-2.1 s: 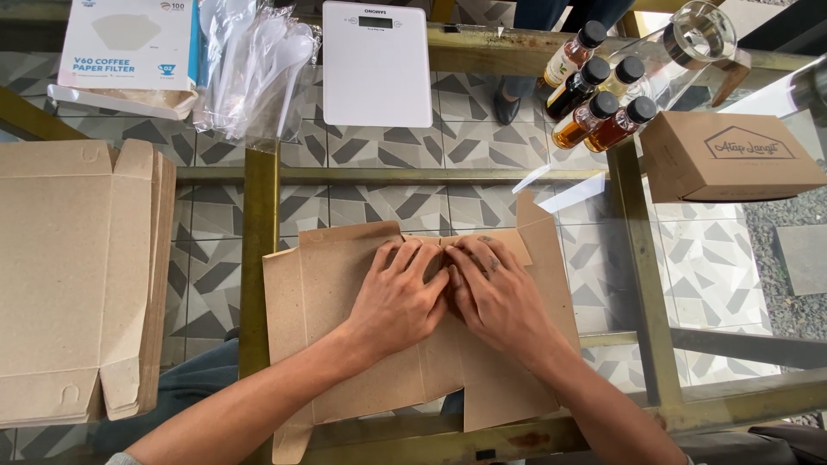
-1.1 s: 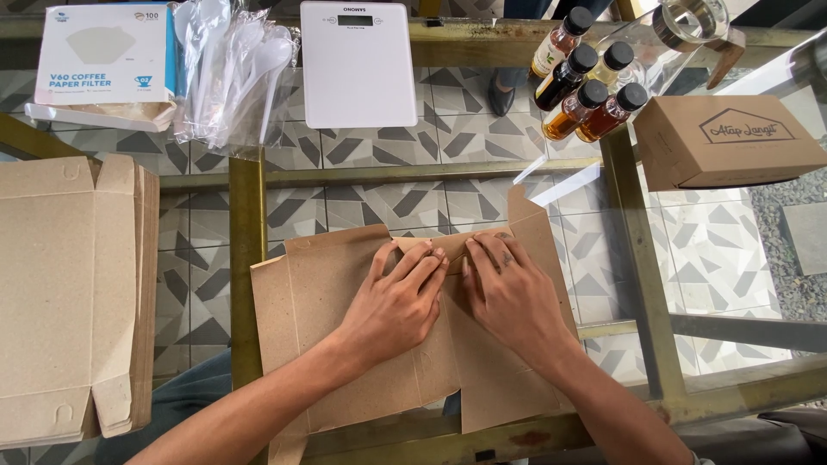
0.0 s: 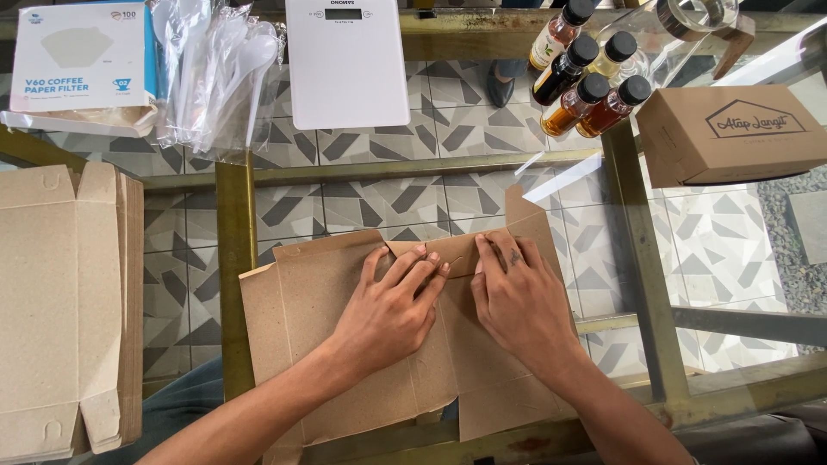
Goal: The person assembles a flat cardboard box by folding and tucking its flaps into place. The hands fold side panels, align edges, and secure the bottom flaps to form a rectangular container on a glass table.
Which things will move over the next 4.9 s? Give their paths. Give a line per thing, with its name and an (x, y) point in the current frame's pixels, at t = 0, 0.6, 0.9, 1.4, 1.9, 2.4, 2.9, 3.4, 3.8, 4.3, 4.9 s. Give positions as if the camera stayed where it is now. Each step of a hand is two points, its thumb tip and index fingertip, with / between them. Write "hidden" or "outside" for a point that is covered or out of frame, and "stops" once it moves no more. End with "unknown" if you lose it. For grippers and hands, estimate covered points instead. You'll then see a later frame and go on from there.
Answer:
right hand: (477, 267)/(479, 242) (459, 275)/(454, 243) (456, 284)/(437, 248) (491, 257)/(486, 239) (486, 256)/(483, 241) (459, 274)/(445, 249) (495, 251)/(491, 238) (460, 273)/(447, 249) (482, 258)/(473, 240) (491, 249)/(491, 233) (454, 273)/(434, 251)

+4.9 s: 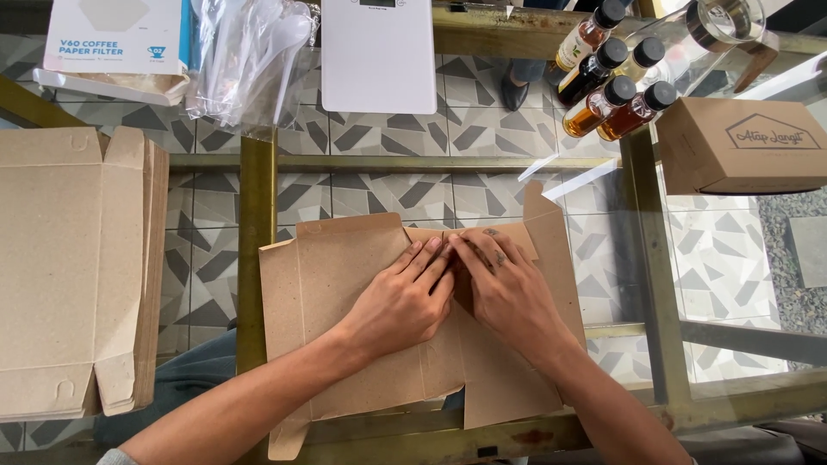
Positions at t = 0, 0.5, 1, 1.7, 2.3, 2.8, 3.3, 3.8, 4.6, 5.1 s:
right hand: (470, 266)/(450, 242) (507, 255)/(497, 238) (484, 249)/(477, 230) (460, 273)/(468, 242) (468, 273)/(478, 235) (468, 264)/(484, 237) (459, 272)/(471, 240) (456, 276)/(464, 241) (455, 277)/(467, 236) (463, 264)/(484, 239)

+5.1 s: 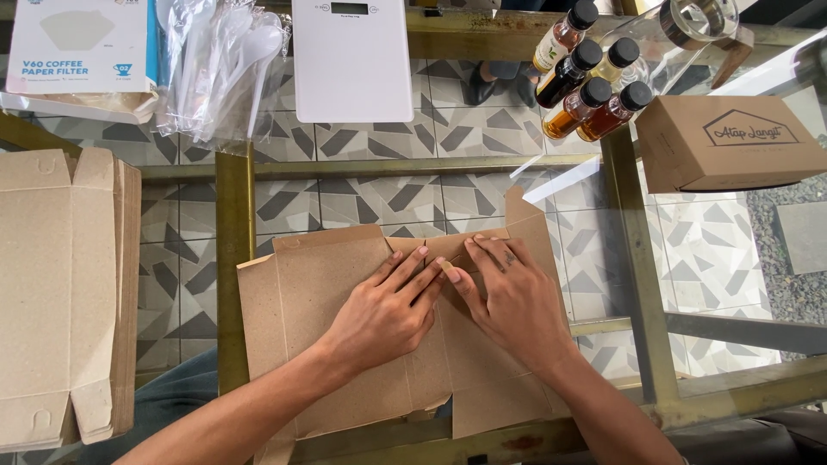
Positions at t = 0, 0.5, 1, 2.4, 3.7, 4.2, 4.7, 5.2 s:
flat brown cardboard box blank: (403, 327) (403, 327) (403, 327) (399, 310) (403, 310) (407, 309) (405, 302) (400, 295)
left hand: (429, 302)/(445, 276) (430, 303)/(443, 278) (432, 301)/(442, 279) (425, 285)/(432, 260) (287, 452)/(278, 416) (270, 420)/(265, 391) (275, 426)/(256, 385) (328, 408)/(330, 380)
right hand: (446, 272)/(467, 246) (454, 265)/(477, 244) (465, 251)/(485, 241) (476, 248)/(482, 233) (486, 400)/(494, 352) (475, 401)/(479, 359) (481, 397)/(475, 364) (481, 395)/(471, 364)

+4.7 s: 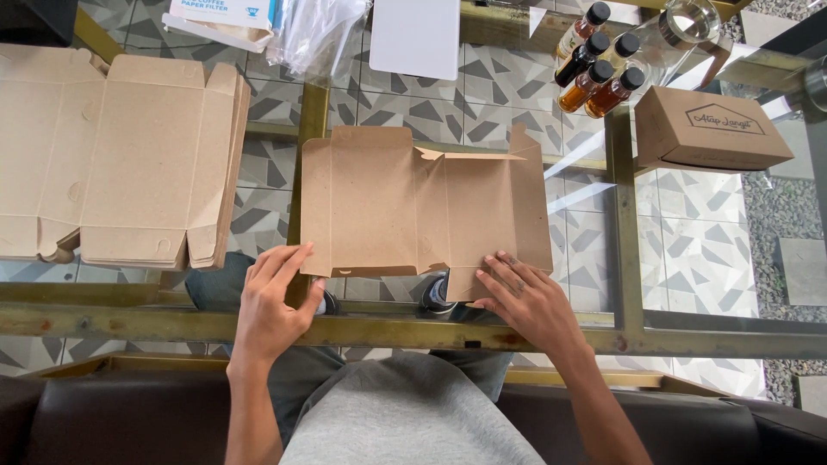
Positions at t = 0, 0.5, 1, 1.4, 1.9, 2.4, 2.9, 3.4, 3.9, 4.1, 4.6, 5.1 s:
flat brown cardboard box blank: (428, 211) (424, 207) (420, 206) (418, 207) (422, 222) (419, 228) (416, 229) (406, 223) (405, 221) (405, 220) (396, 217) (395, 216)
left hand: (321, 280)/(312, 246) (360, 278)/(364, 259) (349, 274)/(355, 261) (401, 281)/(406, 259) (404, 294)/(408, 282) (414, 304)/(408, 283) (446, 340)/(452, 321) (476, 353)/(458, 295) (468, 347)/(452, 296) (459, 340)/(456, 290) (445, 327)/(443, 285) (451, 330)/(451, 284)
right hand: (477, 303)/(475, 277) (477, 301)/(472, 277) (479, 294)/(471, 279) (483, 285)/(472, 276) (482, 289)/(470, 285) (479, 288)/(469, 281) (471, 260)/(466, 253) (459, 252)/(458, 244) (455, 309)/(457, 289) (443, 328)/(460, 284) (423, 349)/(447, 282) (425, 344)/(457, 283)

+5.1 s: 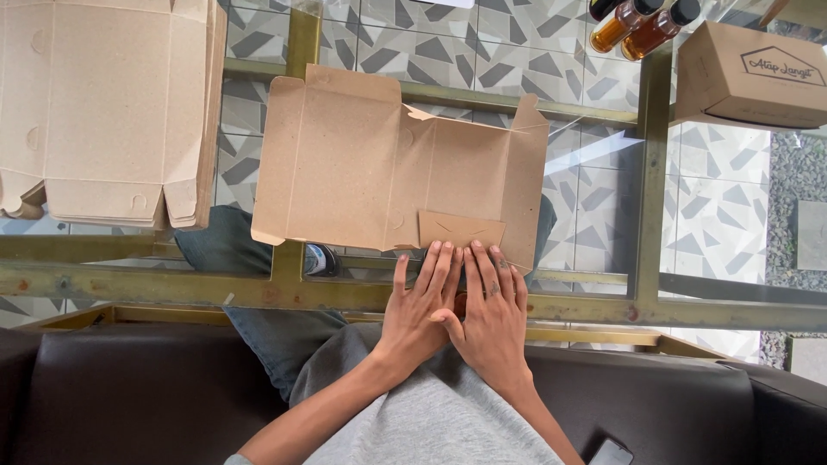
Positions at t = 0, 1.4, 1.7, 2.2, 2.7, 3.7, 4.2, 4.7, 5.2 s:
left hand: (458, 299)/(460, 251) (449, 306)/(439, 261) (446, 305)/(423, 250) (451, 303)/(430, 246) (446, 310)/(432, 250) (453, 308)/(438, 248) (453, 298)/(445, 247) stops
right hand: (431, 316)/(467, 251) (421, 304)/(452, 249) (420, 305)/(450, 250) (420, 298)/(442, 253) (414, 301)/(437, 252) (425, 304)/(444, 256) (437, 293)/(458, 255) (450, 292)/(466, 254) (445, 295)/(467, 256)

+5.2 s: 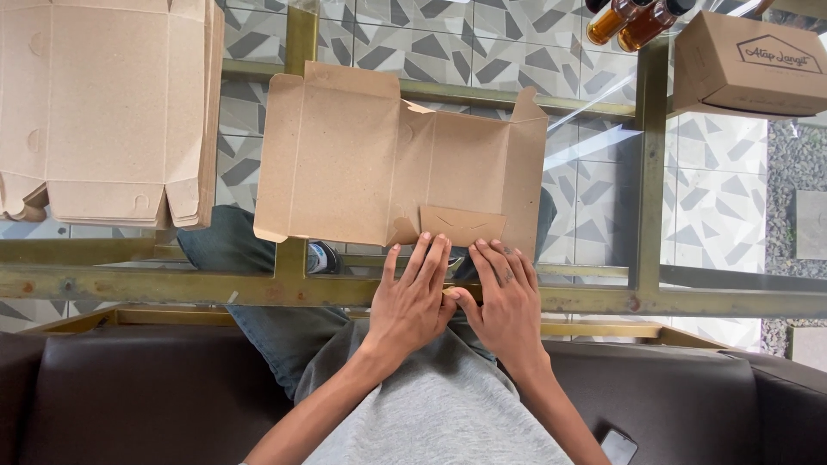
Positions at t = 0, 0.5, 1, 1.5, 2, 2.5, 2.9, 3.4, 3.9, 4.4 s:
right hand: (447, 288)/(468, 250) (445, 297)/(468, 252) (446, 294)/(467, 248) (449, 295)/(467, 251) (436, 293)/(455, 249) (426, 303)/(454, 247) (422, 301)/(452, 246) (418, 298)/(449, 246) (408, 300)/(446, 245) (409, 298)/(444, 246)

